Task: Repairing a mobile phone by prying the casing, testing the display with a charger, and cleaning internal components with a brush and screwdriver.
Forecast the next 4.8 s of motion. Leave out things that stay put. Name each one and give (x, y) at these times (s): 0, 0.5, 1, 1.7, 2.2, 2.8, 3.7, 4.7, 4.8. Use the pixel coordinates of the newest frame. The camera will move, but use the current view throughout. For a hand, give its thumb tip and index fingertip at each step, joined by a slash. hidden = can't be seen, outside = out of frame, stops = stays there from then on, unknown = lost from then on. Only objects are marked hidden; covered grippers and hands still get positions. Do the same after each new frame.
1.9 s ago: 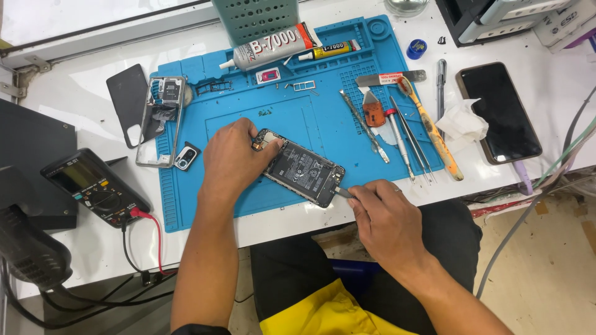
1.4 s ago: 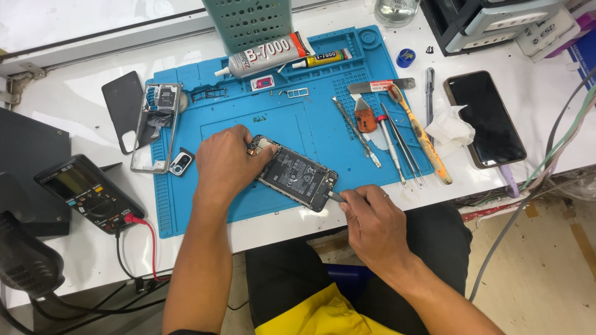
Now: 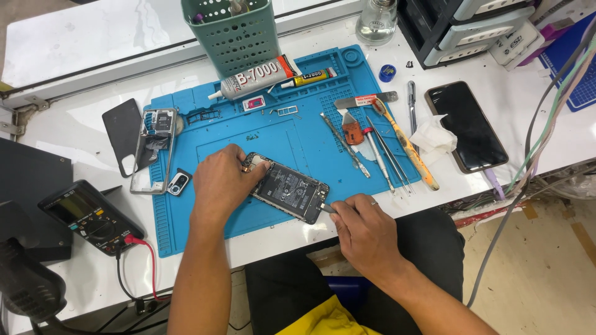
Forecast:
black Redmi phone with open back: (287, 190) (287, 190) (286, 190) (286, 190) (286, 190) (284, 188) (283, 190) (319, 166) (319, 164)
grey charging cable: (329, 208) (329, 209) (329, 209) (329, 209) (329, 209) hidden hidden (358, 225) (355, 223)
left hand: (265, 163)/(242, 166) (265, 163)/(242, 166) (266, 163)/(242, 166) (266, 162)/(242, 166) (265, 163)/(242, 166) (267, 167)/(242, 166) (237, 137)/(256, 162) (291, 172)/(299, 149) (305, 175)/(313, 158)
right hand: (336, 214)/(334, 205) (336, 214)/(334, 205) (337, 215)/(335, 206) (337, 214)/(335, 206) (327, 223)/(335, 205) (290, 219)/(292, 180) (303, 225)/(298, 178) (360, 185)/(303, 173) (360, 181)/(305, 175)

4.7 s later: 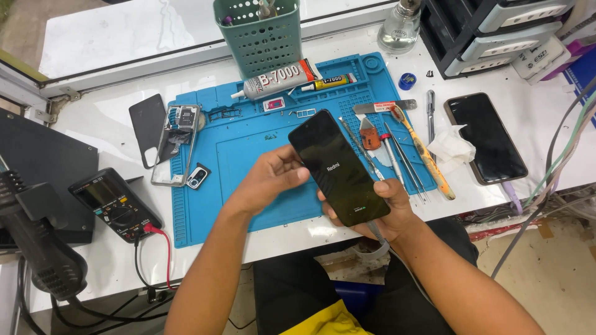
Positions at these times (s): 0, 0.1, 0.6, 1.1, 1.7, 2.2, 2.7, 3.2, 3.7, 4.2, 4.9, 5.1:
black Redmi phone with open back: (338, 168) (338, 166) (324, 159) (328, 149) (328, 154) (328, 155) (328, 157) stops
grey charging cable: (374, 229) (372, 227) (350, 221) (352, 212) (351, 213) (351, 219) stops
left hand: (311, 173)/(318, 151) (323, 177)/(332, 160) (307, 161)/(305, 169) (309, 160)/(321, 164) (325, 158)/(333, 172) (325, 160)/(331, 173) (326, 164)/(331, 178) (328, 164)/(331, 179) (329, 164)/(335, 177) (330, 166)/(334, 177) stops
right hand: (379, 189)/(322, 174) (378, 185)/(323, 176) (357, 185)/(328, 163) (350, 184)/(337, 161) (350, 187)/(337, 166) (336, 204)/(337, 170) (329, 206)/(336, 173) (339, 188)/(337, 170) (349, 180)/(336, 167) stops

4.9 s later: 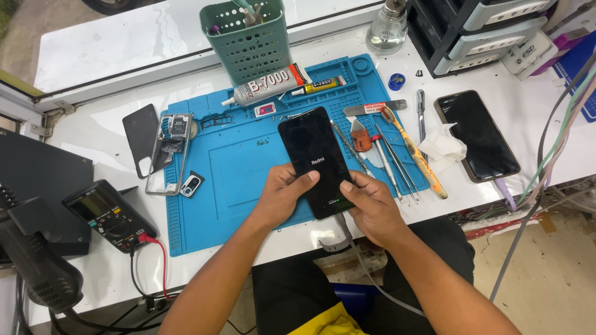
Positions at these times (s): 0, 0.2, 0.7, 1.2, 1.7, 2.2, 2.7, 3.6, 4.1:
left hand: (318, 170)/(322, 184) (316, 170)/(321, 183) (317, 170)/(321, 183) (319, 168)/(323, 183) (318, 168)/(323, 182) (317, 169)/(322, 184) (306, 170)/(310, 189) (309, 169)/(314, 191) (311, 166)/(314, 190)

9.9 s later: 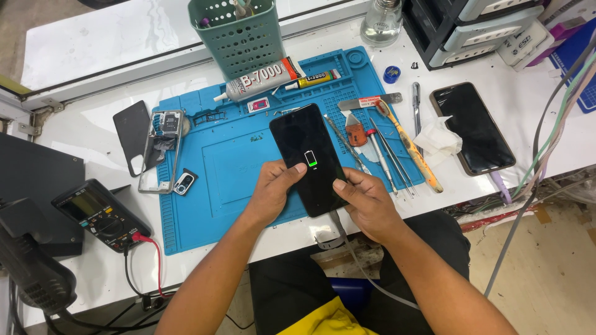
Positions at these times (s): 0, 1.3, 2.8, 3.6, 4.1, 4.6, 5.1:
black Redmi phone with open back: (310, 160) (311, 160) (311, 161) (310, 160) (315, 158) (322, 152) (309, 162)
left hand: (303, 164)/(307, 185) (302, 165)/(306, 185) (305, 163)/(309, 185) (306, 161)/(311, 185) (308, 152)/(320, 171) (329, 124)/(323, 127) (313, 136)/(310, 135)
right hand: (336, 182)/(322, 174) (338, 184)/(324, 174) (335, 182)/(322, 174) (336, 182)/(321, 174) (338, 178)/(321, 167) (341, 180)/(331, 165) (336, 198)/(324, 174)

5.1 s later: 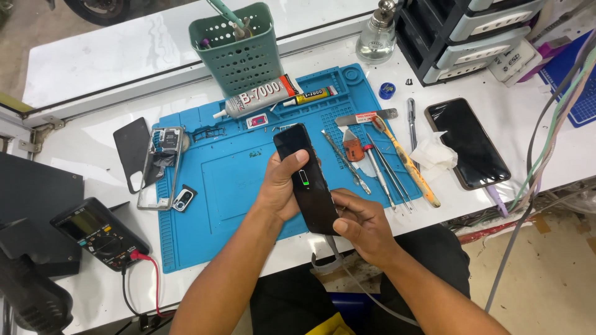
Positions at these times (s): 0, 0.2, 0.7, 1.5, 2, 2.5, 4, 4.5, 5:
black Redmi phone with open back: (306, 181) (306, 186) (316, 195) (318, 199) stops
grey charging cable: (332, 244) (326, 248) (327, 253) (325, 258) stops
left hand: (311, 155)/(308, 154) (311, 162)/(307, 158) (330, 176)/(325, 169) (333, 184)/(329, 169) (331, 179)/(326, 166) stops
right hand: (334, 216)/(321, 192) (338, 209)/(321, 196) (340, 189)/(332, 197) (341, 193)/(338, 202) stops

